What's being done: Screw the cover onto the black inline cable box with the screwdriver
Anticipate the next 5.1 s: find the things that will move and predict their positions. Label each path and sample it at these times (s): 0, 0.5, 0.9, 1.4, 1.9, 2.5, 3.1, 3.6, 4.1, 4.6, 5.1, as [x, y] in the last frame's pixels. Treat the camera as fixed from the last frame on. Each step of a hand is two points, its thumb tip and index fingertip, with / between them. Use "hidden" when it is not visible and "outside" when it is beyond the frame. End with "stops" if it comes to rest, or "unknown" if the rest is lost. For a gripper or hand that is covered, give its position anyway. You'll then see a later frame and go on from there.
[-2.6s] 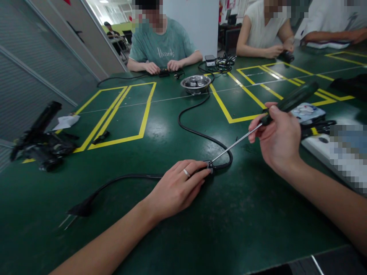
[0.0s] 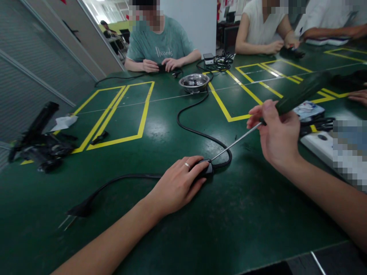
green-handled screwdriver: [266, 119] [269, 119] [267, 119] [295, 105] [286, 108] [263, 114] [244, 127] [249, 125] [243, 131] stops
left hand: [204, 180]/[209, 164] [203, 179]/[210, 164] [203, 180]/[210, 164] [203, 180]/[209, 164] [189, 185]/[188, 169] [188, 175]/[190, 167] [185, 169]/[190, 168] [188, 172]/[189, 170] [193, 179]/[193, 164] stops
right hand: [274, 101]/[264, 108] [292, 101]/[268, 100] [282, 99]/[265, 102] [319, 78]/[299, 88] [293, 95]/[293, 90] [288, 94]/[263, 103] [265, 111]/[241, 119] [268, 109]/[247, 115] [248, 123]/[243, 125] [247, 123]/[243, 121] [255, 117]/[249, 115]

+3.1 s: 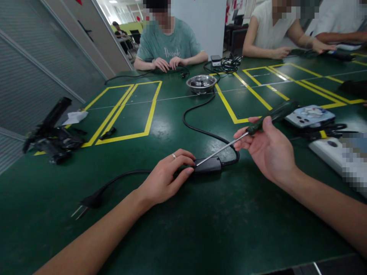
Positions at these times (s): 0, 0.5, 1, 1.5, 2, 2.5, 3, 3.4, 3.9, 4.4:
green-handled screwdriver: [253, 129] [258, 128] [252, 133] [253, 132] [254, 134] [253, 132] [254, 134] [253, 134] [253, 133] [256, 137]
left hand: [191, 169]/[196, 168] [194, 171]/[195, 169] [198, 179]/[199, 164] [198, 179]/[199, 164] [198, 179]/[199, 164] [198, 179]/[199, 164] [192, 178]/[199, 164] [186, 175]/[199, 164] [188, 172]/[199, 163] [193, 168]/[199, 163]
right hand: [275, 114]/[250, 121] [278, 113]/[256, 117] [258, 126]/[253, 127] [256, 126]/[252, 123] [265, 120]/[259, 117] [272, 120]/[262, 110] [266, 121]/[265, 117] [266, 123]/[261, 117] [261, 124]/[259, 121] [261, 129]/[261, 121]

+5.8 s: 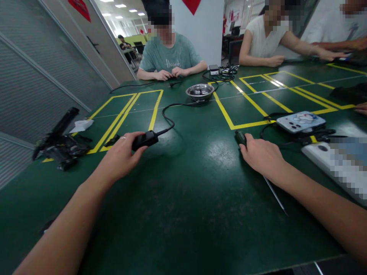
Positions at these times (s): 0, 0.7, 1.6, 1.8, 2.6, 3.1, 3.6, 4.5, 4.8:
green-handled screwdriver: [257, 165] [259, 166] [279, 163] stops
black power cable with inline circuit board: [145, 141] [138, 144] [142, 145] [139, 145] [136, 141] [132, 138] [139, 141] [177, 158] [178, 159]
black plastic box cover: [146, 137] [138, 141] [212, 158] [224, 143] [241, 128] [237, 131] [233, 133] stops
black plastic box base shell: [147, 144] [140, 148] [141, 149] [141, 149] [141, 149] [141, 149] [150, 150] [203, 204] [209, 183]
left hand: [149, 149]/[146, 136] [142, 146]/[136, 136] [181, 172]/[181, 151] [150, 150]/[139, 137] [144, 145]/[132, 140] [141, 141]/[128, 137] [146, 143]/[135, 138] [182, 164]/[174, 153] [182, 165]/[175, 153]
right hand: [242, 145]/[247, 144] [245, 144]/[250, 145] [219, 164]/[217, 149] [231, 136]/[227, 134] [247, 117]/[233, 120] [221, 135]/[220, 124] [152, 160]/[148, 152] [206, 218]/[199, 206] [213, 197]/[205, 186]

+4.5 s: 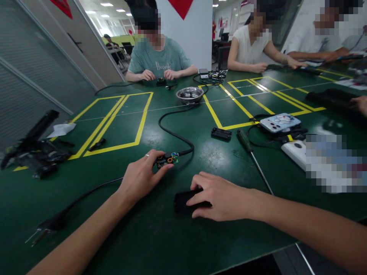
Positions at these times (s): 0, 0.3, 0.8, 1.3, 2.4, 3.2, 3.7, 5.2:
black power cable with inline circuit board: [166, 160] [167, 160] [176, 171] [190, 180] stops
black plastic box cover: [221, 134] [221, 134] [221, 134] [221, 134] [221, 134] [221, 134] [220, 137] [205, 162]
black plastic box base shell: [190, 202] [196, 181] [190, 185] stops
left hand: [171, 165]/[163, 155] [171, 167]/[165, 156] [177, 178]/[175, 164] [189, 196]/[190, 172] [182, 189]/[188, 175] [172, 182]/[170, 184] stops
right hand: [194, 216]/[188, 205] [201, 195]/[194, 185] [210, 172]/[201, 152] [211, 174]/[203, 170] [210, 176]/[207, 175] [209, 176]/[207, 176] [222, 146]/[222, 138] [209, 172]/[201, 151]

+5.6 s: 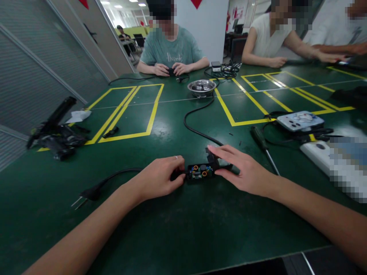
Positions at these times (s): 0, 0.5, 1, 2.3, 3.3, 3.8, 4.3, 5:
green-handled screwdriver: [267, 152] [267, 152] [267, 152] [262, 146] [279, 114] [280, 115] [261, 125] [262, 125]
black plastic box cover: [213, 159] [198, 169] [202, 168] [205, 171] [204, 166] stops
left hand: [184, 176]/[181, 175] [183, 177]/[180, 177] [191, 169]/[188, 145] [207, 184]/[214, 163] [201, 177]/[211, 165] stops
right hand: [219, 172]/[207, 148] [212, 178]/[201, 171] [222, 156]/[215, 143] [252, 119]/[252, 131] [274, 112]/[294, 97] [272, 115]/[279, 103] [257, 126]/[257, 114] [257, 125]/[260, 114]

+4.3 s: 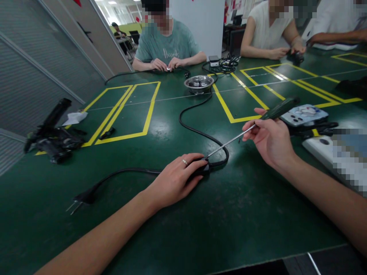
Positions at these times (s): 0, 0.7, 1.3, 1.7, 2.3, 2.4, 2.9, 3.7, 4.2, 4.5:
green-handled screwdriver: [261, 121] [261, 121] [261, 122] [263, 122] [261, 121] [263, 123] [259, 120] [263, 126] [262, 123] [273, 118]
right hand: [256, 122]/[256, 109] [257, 121]/[259, 109] [256, 122]/[260, 111] [255, 123]/[262, 111] [251, 117]/[255, 120] [259, 113]/[257, 117] [258, 113]/[257, 118] [266, 110]/[262, 114] [264, 114]/[261, 113] [277, 103]/[275, 105]

